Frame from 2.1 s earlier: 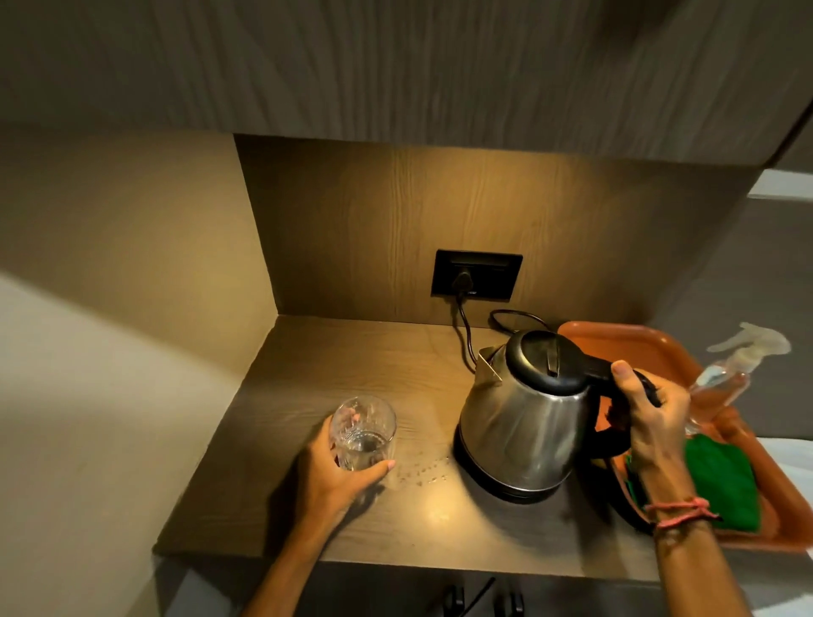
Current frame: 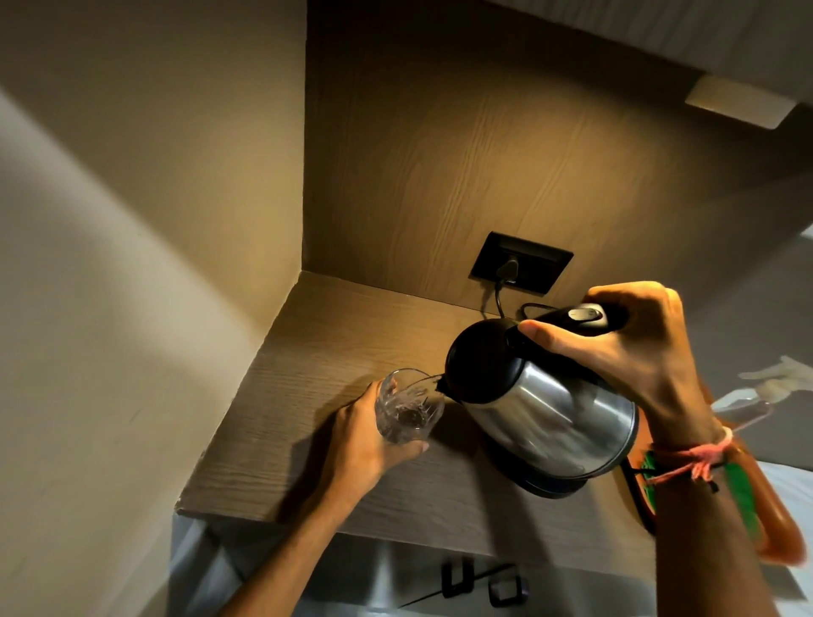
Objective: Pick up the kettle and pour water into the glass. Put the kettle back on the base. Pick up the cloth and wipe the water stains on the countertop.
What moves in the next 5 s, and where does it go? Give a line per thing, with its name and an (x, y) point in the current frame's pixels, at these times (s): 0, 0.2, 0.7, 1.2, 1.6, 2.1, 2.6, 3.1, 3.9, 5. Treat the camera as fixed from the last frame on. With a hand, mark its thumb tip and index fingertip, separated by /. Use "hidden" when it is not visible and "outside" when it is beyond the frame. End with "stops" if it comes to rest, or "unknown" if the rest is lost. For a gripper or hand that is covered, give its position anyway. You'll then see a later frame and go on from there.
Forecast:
stainless steel electric kettle: hidden (545, 400) (554, 399) (550, 403) (541, 405) (589, 420) (620, 412) (597, 419) (594, 411) (594, 411)
clear drinking glass: (409, 406) (408, 406) (407, 405) (407, 407) (406, 407) (384, 404) stops
green cloth: (737, 499) (737, 499) (737, 499) (737, 499) (737, 499) (737, 499) (737, 499) (737, 499) (737, 499) (756, 500)
left hand: (428, 450)/(396, 387) (430, 451)/(400, 389) (431, 453)/(399, 387) (432, 453)/(398, 387) (438, 458)/(387, 369) (537, 436)/(505, 341) (584, 447)/(576, 370) (554, 453)/(543, 374) (755, 500)/(720, 392) (779, 541)/(695, 429)

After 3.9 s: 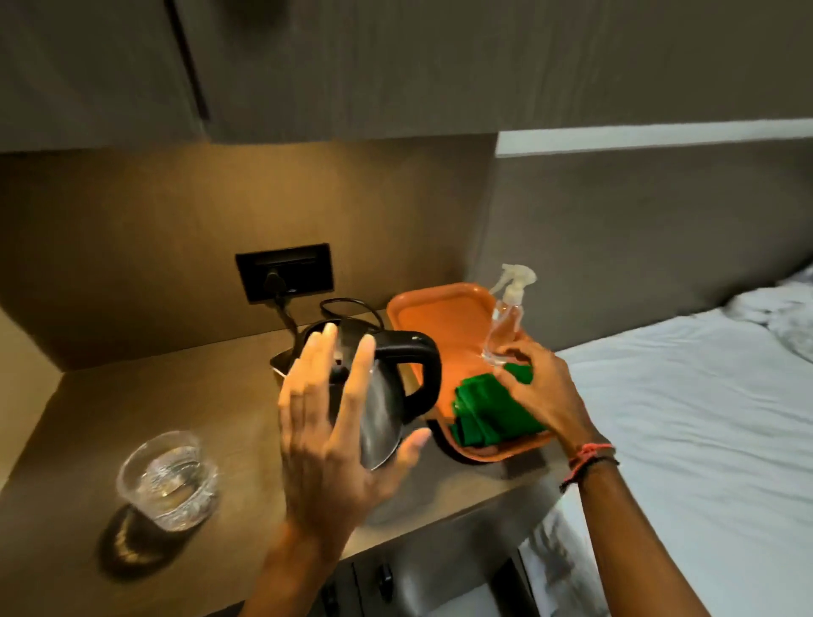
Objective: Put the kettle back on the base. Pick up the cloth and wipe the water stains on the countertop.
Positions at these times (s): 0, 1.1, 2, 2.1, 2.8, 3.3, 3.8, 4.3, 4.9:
clear drinking glass: (170, 481) (170, 481) (190, 469) (185, 470) (65, 475) (27, 474) (36, 473) (92, 491) (171, 482)
green cloth: (493, 408) (421, 420) (285, 497) (270, 520) (158, 504) (221, 457) (207, 535) outside (288, 550)
left hand: (420, 419)/(361, 339) (386, 461)/(338, 385) (207, 502)/(162, 454) (204, 500)/(160, 454) (89, 494)/(50, 444) (61, 486)/(5, 442) (71, 482)/(19, 438) (123, 515)/(85, 462) (202, 504)/(147, 463)
right hand: (495, 370)/(499, 348) (435, 430)/(426, 371) (305, 559)/(298, 467) (289, 588)/(275, 487) (128, 571)/(141, 489) (212, 509)/(213, 451) (215, 602)/(200, 545) outside (316, 492)/(293, 494)

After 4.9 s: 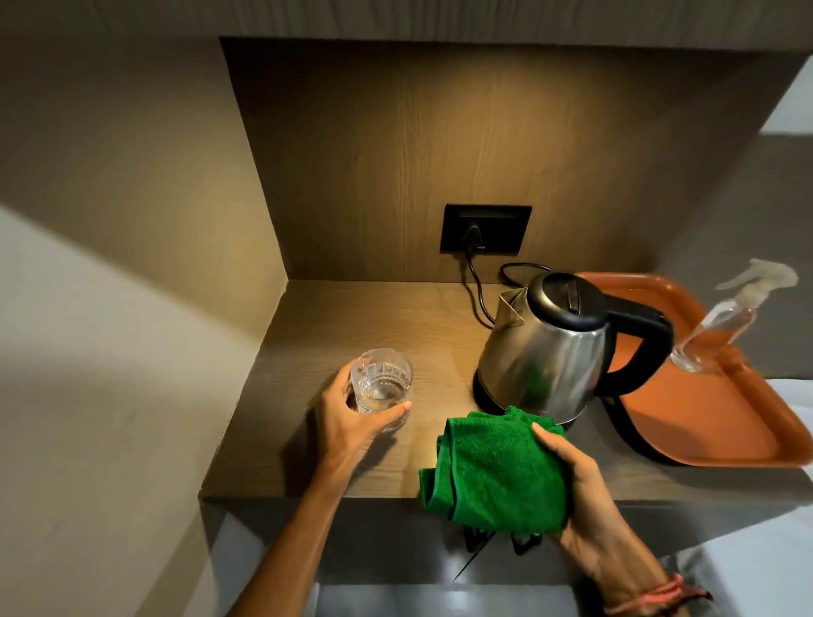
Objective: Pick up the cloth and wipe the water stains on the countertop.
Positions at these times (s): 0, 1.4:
clear drinking glass: (382, 385) (414, 390)
green cloth: (498, 471) (720, 411)
left hand: (407, 411)/(364, 365) (706, 410)/(677, 384)
right hand: (525, 431)/(497, 427) (721, 409)/(739, 363)

